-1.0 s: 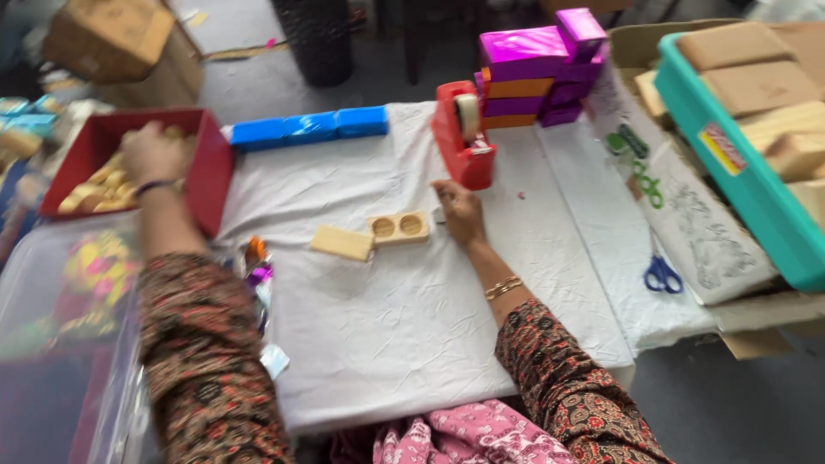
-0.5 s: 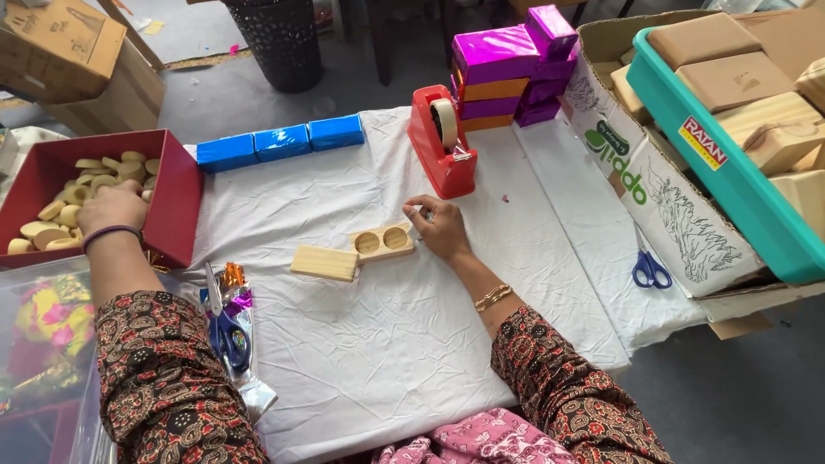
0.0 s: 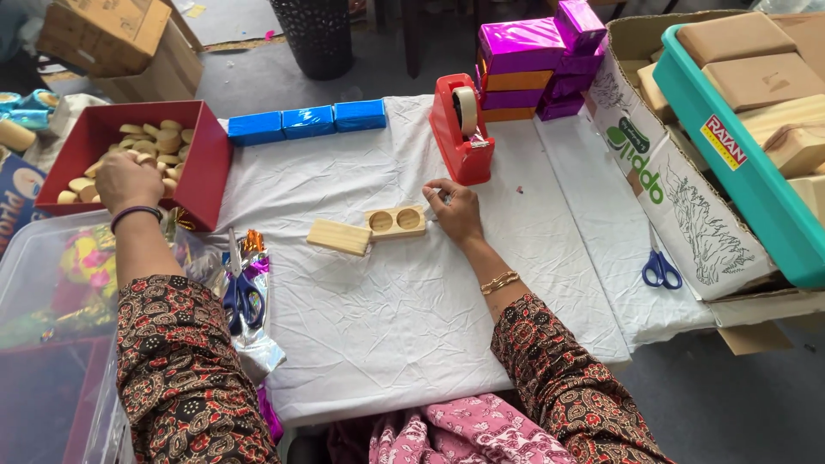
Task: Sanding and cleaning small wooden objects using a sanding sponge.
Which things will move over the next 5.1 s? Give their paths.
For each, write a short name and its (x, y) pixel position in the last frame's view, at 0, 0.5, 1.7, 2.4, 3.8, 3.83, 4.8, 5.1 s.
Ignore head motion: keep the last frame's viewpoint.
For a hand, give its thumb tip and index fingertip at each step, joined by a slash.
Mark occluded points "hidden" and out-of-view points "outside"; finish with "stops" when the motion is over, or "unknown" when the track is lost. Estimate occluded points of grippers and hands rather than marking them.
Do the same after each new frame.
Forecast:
grey sanding sponge: (436, 200) (432, 188) (401, 220) (434, 214) (428, 209) (429, 209) (426, 201) (424, 197)
small round wooden cup: hidden hidden hidden (415, 200) (410, 195) (411, 196) (393, 217) (387, 224)
left hand: (145, 155)/(140, 162) (290, 148)/(298, 152) (381, 184)/(400, 196) (420, 205)/(408, 187) (414, 196)/(406, 179) (415, 196)/(405, 179) (388, 218)/(393, 216) (370, 185)/(379, 174)
right hand: (425, 189)/(427, 188) (426, 188)/(426, 175) (398, 213)/(392, 209) (424, 191)/(421, 187) (418, 193)/(416, 189) (419, 192)/(416, 188) (419, 198)/(420, 194) (414, 197)/(414, 186)

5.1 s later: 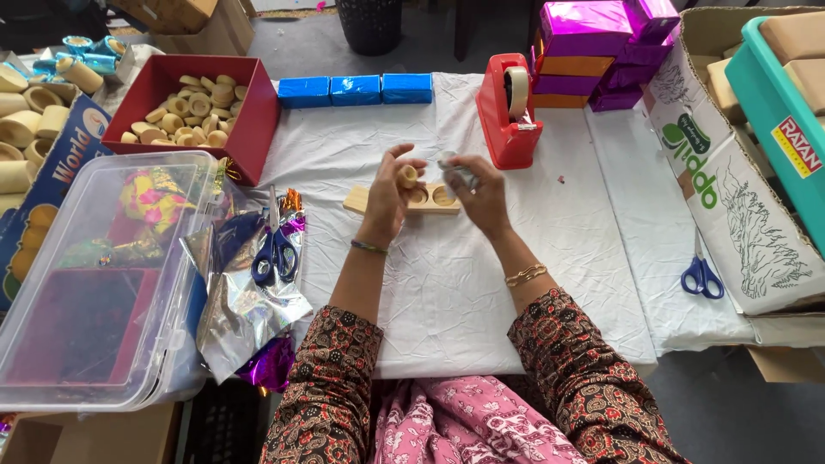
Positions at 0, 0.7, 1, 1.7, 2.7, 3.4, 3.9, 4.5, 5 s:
grey sanding sponge: (458, 174) (440, 194) (428, 191) hidden (433, 183) (452, 185) (437, 183) (431, 183) (477, 171)
left hand: (405, 158)/(415, 147) (415, 165)/(434, 157) (413, 164)/(417, 140) (440, 174)/(464, 182) (414, 172)/(427, 169) (429, 169)/(445, 160) (416, 171)/(437, 157) (415, 177)/(435, 163) (452, 178)/(440, 158)
right hand: (447, 173)/(449, 162) (427, 192)/(425, 188) (430, 196)/(429, 193) (450, 174)/(454, 174) (432, 190)/(431, 177) (438, 186)/(434, 176) (433, 185)/(436, 180) (428, 186)/(429, 183) (478, 157)/(474, 161)

